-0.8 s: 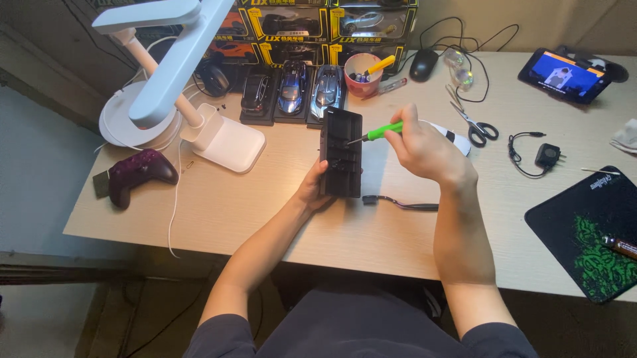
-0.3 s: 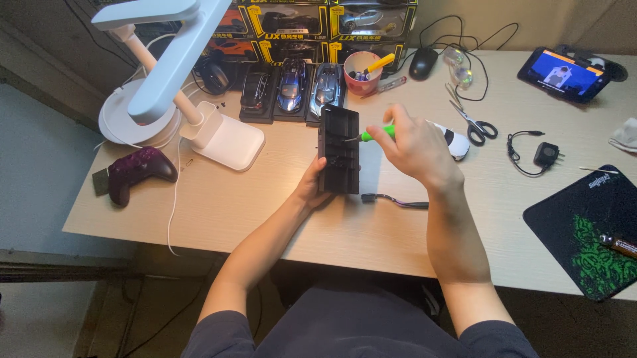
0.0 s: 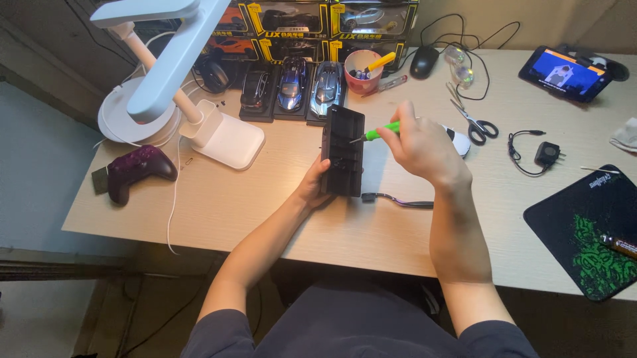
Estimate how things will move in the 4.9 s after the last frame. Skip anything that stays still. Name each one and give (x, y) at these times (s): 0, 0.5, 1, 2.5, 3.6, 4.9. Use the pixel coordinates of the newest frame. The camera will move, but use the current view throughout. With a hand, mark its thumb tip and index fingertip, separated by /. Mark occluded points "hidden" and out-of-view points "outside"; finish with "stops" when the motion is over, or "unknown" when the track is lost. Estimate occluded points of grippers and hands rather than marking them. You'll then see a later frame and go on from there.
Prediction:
purple model car on black base: (342, 151) (339, 148) (332, 144) (228, 194) (218, 189) (199, 192)
green-handled screwdriver: (382, 131) (379, 130) (390, 130) (445, 127) (411, 143) (400, 141)
left hand: (332, 158)/(340, 139) (327, 154)/(337, 142) (304, 142)/(342, 139) (215, 213)/(226, 176) (221, 200)/(214, 162) (269, 90)/(254, 68)
right hand: (382, 129)/(399, 121) (380, 132)/(393, 125) (394, 118)/(420, 139) (459, 119)/(467, 128) (429, 138)/(427, 147) (408, 145)/(405, 138)

